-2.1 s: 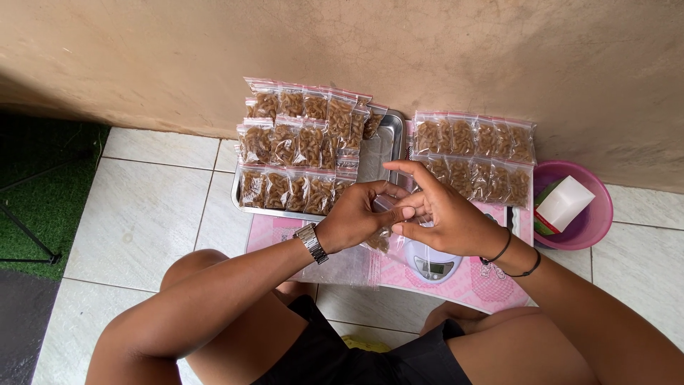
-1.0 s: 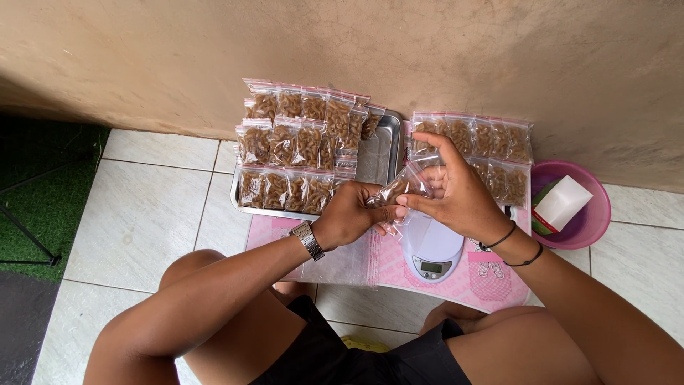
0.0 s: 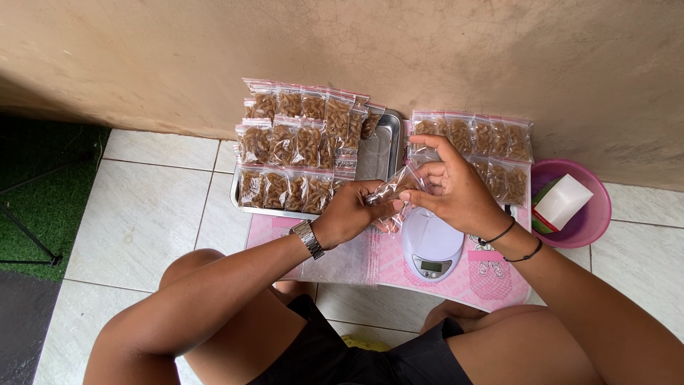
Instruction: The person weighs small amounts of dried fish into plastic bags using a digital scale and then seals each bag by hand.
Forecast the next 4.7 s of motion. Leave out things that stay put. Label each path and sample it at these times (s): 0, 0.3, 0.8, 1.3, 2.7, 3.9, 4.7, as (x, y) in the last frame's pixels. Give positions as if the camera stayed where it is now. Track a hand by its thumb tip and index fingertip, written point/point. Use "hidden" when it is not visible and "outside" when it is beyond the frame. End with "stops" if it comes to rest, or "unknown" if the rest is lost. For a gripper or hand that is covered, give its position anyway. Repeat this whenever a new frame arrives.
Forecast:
large clear zip bag: (402, 195) (404, 186) (403, 185) (402, 176) (347, 115) (375, 148) (388, 170)
small packet of dried fish: (393, 189) (392, 182) (392, 179) (383, 166) (324, 105) (351, 128) (372, 154)
small packet of dried fish: hidden hidden hidden hidden hidden (429, 213) (437, 230)
left hand: (396, 205)/(397, 204) (401, 200)/(400, 200) (393, 199)/(397, 204) (385, 182)/(392, 184) (315, 125)/(333, 125) (345, 145)/(357, 145) (363, 166)/(374, 168)
right hand: (407, 199)/(413, 136) (412, 186)/(423, 129) (408, 183)/(425, 132) (433, 145)/(452, 113) (319, 195)/(309, 184) (422, 211)/(419, 201) (432, 238)/(431, 224)

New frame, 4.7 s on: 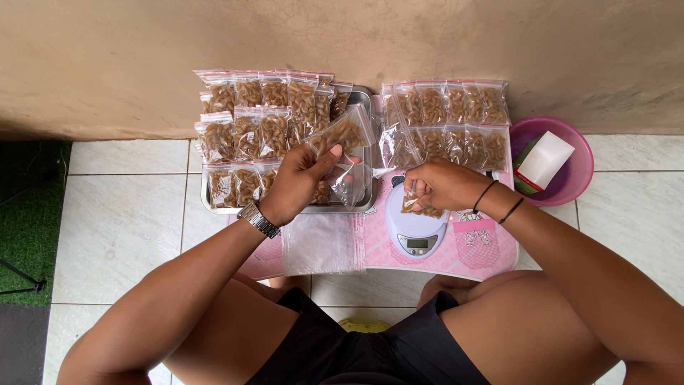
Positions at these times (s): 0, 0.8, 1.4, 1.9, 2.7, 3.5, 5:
large clear zip bag: (360, 150) (361, 152) (360, 152) (362, 151) (375, 165) (380, 177) (375, 170)
small packet of dried fish: (341, 135) (342, 136) (342, 139) (344, 141) (360, 159) (364, 169) (358, 167)
small packet of dried fish: (421, 204) (421, 198) (419, 198) (422, 175) (430, 161) (398, 179) (382, 185)
left hand: (333, 149)/(346, 149) (335, 153)/(346, 151) (336, 155)/(347, 153) (335, 159)/(346, 154) (355, 176)/(366, 182) (375, 198)/(379, 177) (369, 183)/(371, 164)
right hand: (416, 213)/(413, 198) (439, 185)/(438, 172) (435, 204)/(435, 188) (435, 185)/(437, 178) (450, 165)/(441, 128) (403, 177)/(398, 153) (386, 182)/(411, 121)

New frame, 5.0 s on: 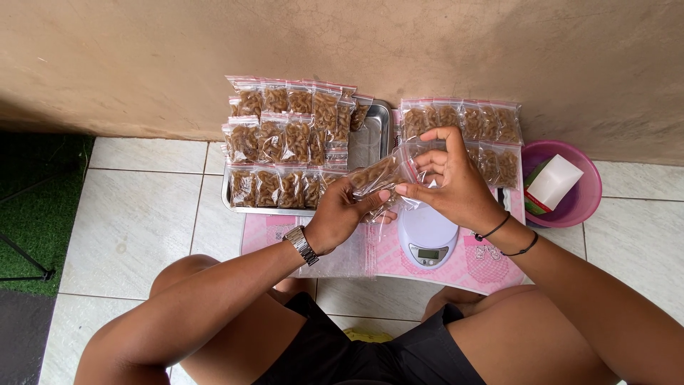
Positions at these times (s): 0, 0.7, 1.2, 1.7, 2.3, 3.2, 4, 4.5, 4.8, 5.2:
large clear zip bag: (391, 180) (390, 179) (388, 176) (380, 151) (309, 99) (297, 99) (345, 131) (371, 149) (373, 156) (375, 164)
small packet of dried fish: (375, 175) (375, 172) (371, 169) (352, 139) (271, 93) (265, 88) (314, 118) (342, 137) (348, 143) (351, 150)
small packet of dried fish: (398, 195) (394, 189) (390, 186) (374, 161) (304, 114) (292, 106) (341, 136) (367, 156) (371, 164) (374, 173)
small packet of dried fish: hidden hidden hidden hidden (305, 190) (283, 188) (396, 196) (438, 199) (447, 201) (446, 197)
left hand: (386, 192)/(387, 174) (387, 194)/(388, 182) (388, 188)/(389, 177) (364, 159)/(369, 150) (294, 117)/(302, 115) (290, 116)/(295, 102) (339, 145)/(342, 134) (360, 162)/(364, 148) (362, 172)/(364, 159) (367, 178)/(369, 164)
right hand: (401, 192)/(429, 136) (402, 183)/(425, 133) (399, 181)/(420, 133) (426, 140)/(445, 115) (391, 189)/(384, 179) (342, 188)/(326, 188) (409, 195)/(400, 185) (421, 203)/(418, 194) (424, 209)/(428, 206) (423, 208)/(428, 205)

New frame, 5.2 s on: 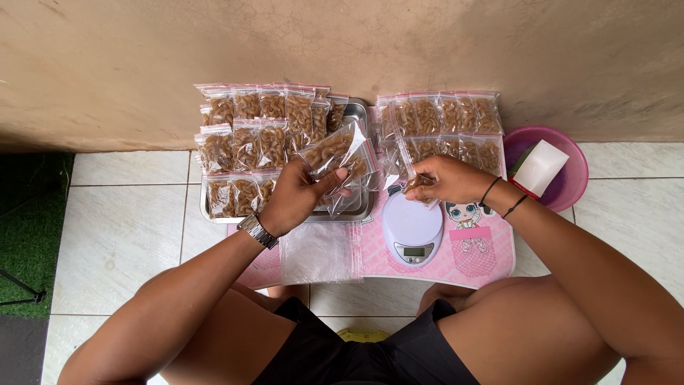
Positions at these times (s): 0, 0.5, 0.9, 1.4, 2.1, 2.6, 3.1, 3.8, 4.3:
large clear zip bag: (353, 160) (351, 160) (350, 158) (351, 158) (352, 159) (353, 160) (362, 162) (373, 178) (373, 180)
small packet of dried fish: (327, 149) (326, 148) (326, 147) (326, 146) (328, 148) (328, 147) (338, 152) (352, 168) (358, 167)
small packet of dried fish: (353, 169) (351, 166) (352, 165) (353, 164) (354, 166) (354, 168) (362, 172) (371, 194) hidden
small packet of dried fish: (422, 188) (418, 193) (410, 204) (411, 202) (410, 202) (414, 182) (438, 147) (403, 191) (402, 197)
left hand: (345, 175)/(347, 160) (343, 176)/(345, 164) (340, 176)/(343, 164) (343, 174)/(345, 163) (341, 176)/(343, 168) (340, 177)/(342, 163) (348, 180)/(321, 188) (360, 198)/(370, 163) (352, 193)/(360, 191)
right hand: (409, 199)/(414, 197) (426, 211)/(411, 189) (421, 216)/(402, 187) (422, 194)/(423, 177) (424, 208)/(424, 189) (430, 188)/(429, 179) (458, 153)/(453, 129) (434, 191)/(418, 178) (430, 191)/(417, 182)

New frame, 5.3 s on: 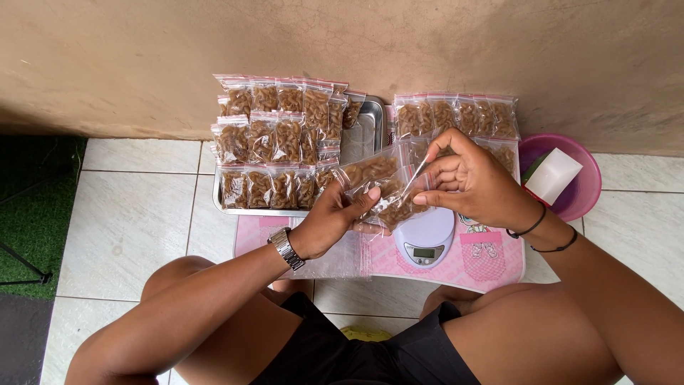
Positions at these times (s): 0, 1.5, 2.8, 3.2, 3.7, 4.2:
large clear zip bag: (387, 184) (385, 174) (383, 173) (383, 156) (381, 164) (376, 174)
small packet of dried fish: (370, 170) (370, 164) (359, 166) (346, 157) hidden hidden
small packet of dried fish: (404, 207) (390, 196) (383, 202) (385, 187) hidden hidden
left hand: (377, 189)/(381, 178) (386, 212)/(376, 172) (380, 198)/(369, 157) (372, 187)/(360, 147) (373, 200)/(362, 153) (370, 187)/(370, 187)
right hand: (423, 200)/(430, 158) (410, 195)/(421, 138) (412, 185)/(430, 143) (408, 224)/(406, 201) (417, 186)/(415, 175) (405, 188)/(405, 175)

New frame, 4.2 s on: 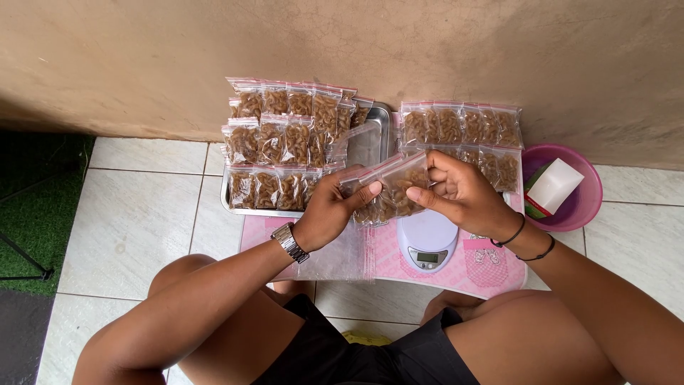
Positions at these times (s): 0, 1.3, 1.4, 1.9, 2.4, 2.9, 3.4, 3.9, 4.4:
large clear zip bag: (385, 176) (385, 173) (386, 173) (386, 175) (396, 182) (400, 189) (398, 186) (414, 169) (377, 181)
left hand: (378, 188)/(378, 189) (382, 194)/(376, 168) (378, 186)/(378, 176) (369, 181)/(374, 178) (356, 169)/(370, 167) (348, 160)/(360, 155) (357, 172)/(356, 157) (389, 190)/(387, 157) (369, 178)/(380, 172)
right hand: (413, 191)/(413, 178) (404, 190)/(402, 181) (408, 190)/(404, 181) (412, 183)/(405, 169) (437, 163)/(420, 158) (449, 155)/(431, 154) (436, 172)/(425, 155) (432, 171)/(438, 123) (415, 186)/(426, 134)

